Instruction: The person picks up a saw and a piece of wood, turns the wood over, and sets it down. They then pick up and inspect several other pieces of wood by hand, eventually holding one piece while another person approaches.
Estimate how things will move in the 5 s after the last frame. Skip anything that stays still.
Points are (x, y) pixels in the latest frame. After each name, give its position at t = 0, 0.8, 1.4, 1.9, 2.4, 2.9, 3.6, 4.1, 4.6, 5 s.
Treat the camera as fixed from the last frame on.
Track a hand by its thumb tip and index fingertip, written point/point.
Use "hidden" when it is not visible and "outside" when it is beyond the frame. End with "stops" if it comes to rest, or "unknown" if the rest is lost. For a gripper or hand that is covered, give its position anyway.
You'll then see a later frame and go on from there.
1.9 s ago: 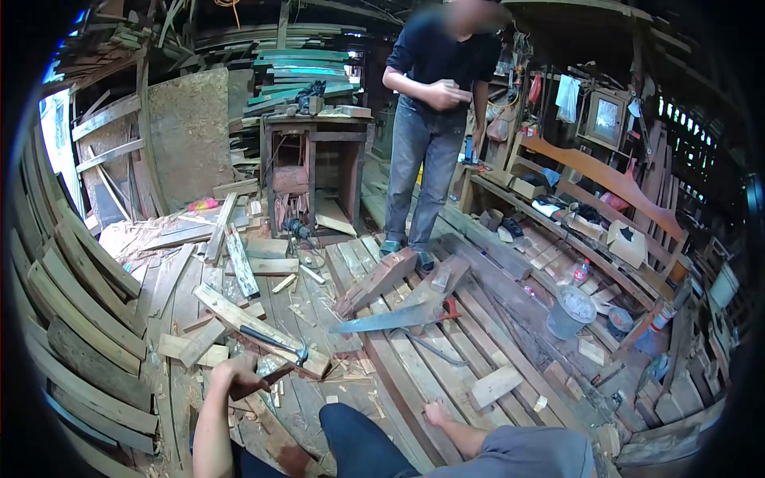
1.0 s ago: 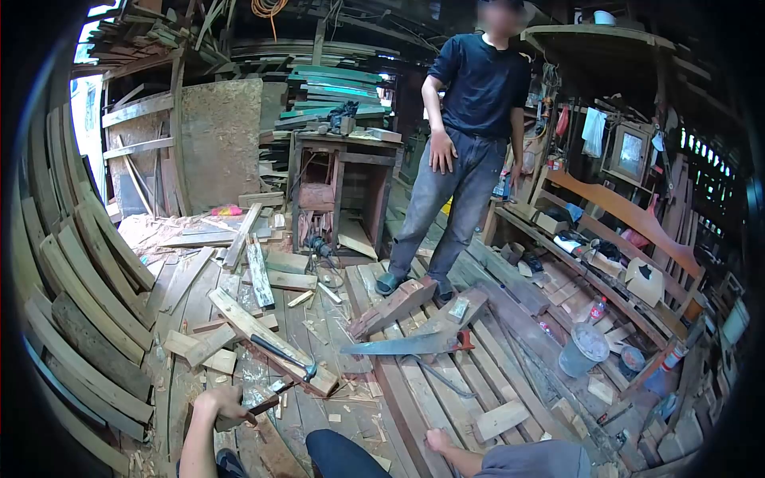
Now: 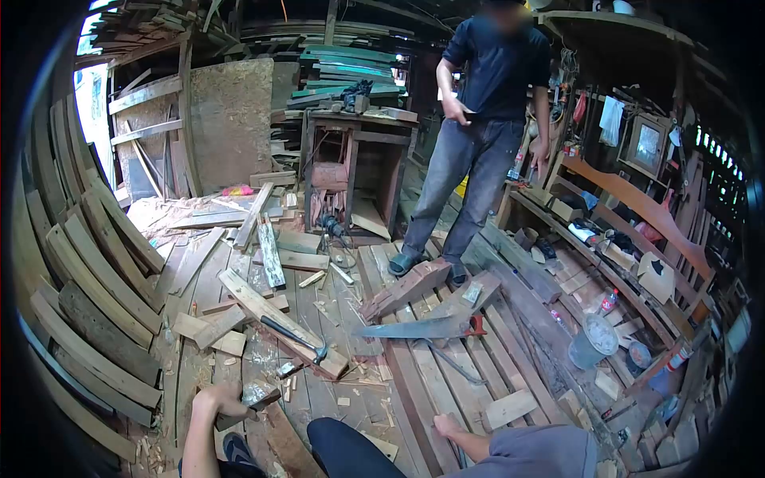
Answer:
short wood block with peeling white paint: (256, 397) (240, 407) (261, 415) (251, 415) (254, 416) hidden hidden hidden (253, 415) (252, 416)
left hand: (254, 417)/(232, 396) (241, 425)/(231, 404) (260, 436)/(252, 427) (251, 435)/(248, 428) (253, 437)/(252, 427) (254, 437)/(252, 424) (255, 433)/(253, 418) (258, 428)/(253, 415) (252, 435)/(246, 426) (252, 436)/(241, 427)

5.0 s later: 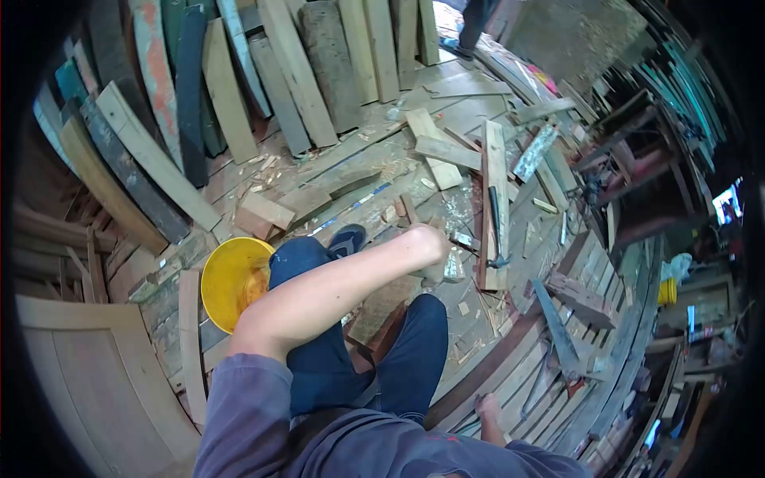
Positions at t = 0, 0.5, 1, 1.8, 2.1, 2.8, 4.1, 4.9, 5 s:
short wood block with peeling white paint: (443, 268) (452, 265) (449, 263) (445, 266) (443, 265) (441, 265) (533, 172) (481, 135) (506, 130)
left hand: (422, 282)/(417, 262) (431, 278)/(424, 259) (427, 271)/(421, 250) (426, 276)/(418, 250) (424, 280)/(416, 249) (421, 273)/(417, 248) (551, 193)/(525, 161) (479, 137)/(451, 147) (505, 135)/(475, 140)
right hand: (477, 398)/(483, 401) (479, 399)/(483, 401) (479, 399)/(482, 401) (482, 401)/(483, 401) (482, 399)/(483, 400) (475, 384)/(484, 385) (492, 420)/(485, 421) outside outside

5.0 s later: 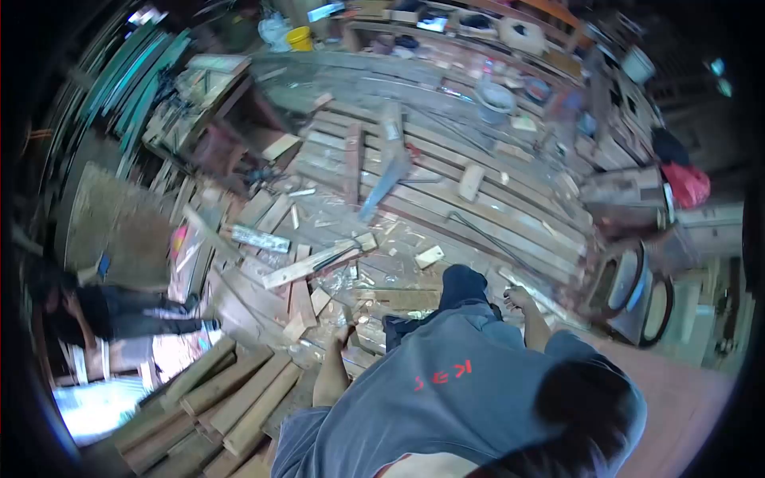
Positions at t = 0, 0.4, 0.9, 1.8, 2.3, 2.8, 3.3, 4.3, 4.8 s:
short wood block with peeling white paint: (345, 319) (380, 277) (496, 207) (500, 217) (513, 216) (524, 207) (547, 208) (600, 178) (591, 120)
left hand: (355, 322)/(356, 328) (388, 276)/(389, 281) (491, 193)/(496, 208) (494, 213)/(494, 221) (502, 215)/(502, 220) (518, 208)/(520, 209) (528, 211)/(529, 214) (563, 158)/(558, 163) (582, 112)/(576, 119)
right hand: (505, 293)/(504, 296) (524, 296)/(523, 301) (532, 208)/(529, 212) (514, 221)/(504, 222) (530, 223)/(517, 214) (539, 213)/(528, 212) (561, 211)/(549, 211) (605, 182)/(598, 184) (597, 118)/(591, 124)

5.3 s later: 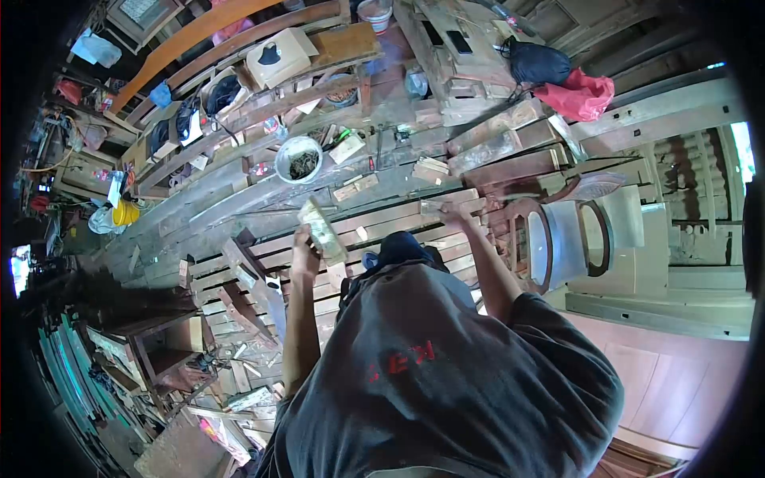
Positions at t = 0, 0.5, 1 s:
short wood block with peeling white paint: (322, 232) (300, 267) (303, 284)
left hand: (307, 228)/(314, 225) (290, 262)/(299, 251) (294, 285)/(304, 270)
right hand: (432, 213)/(440, 214) (443, 242)/(443, 250) (418, 185)/(419, 191)

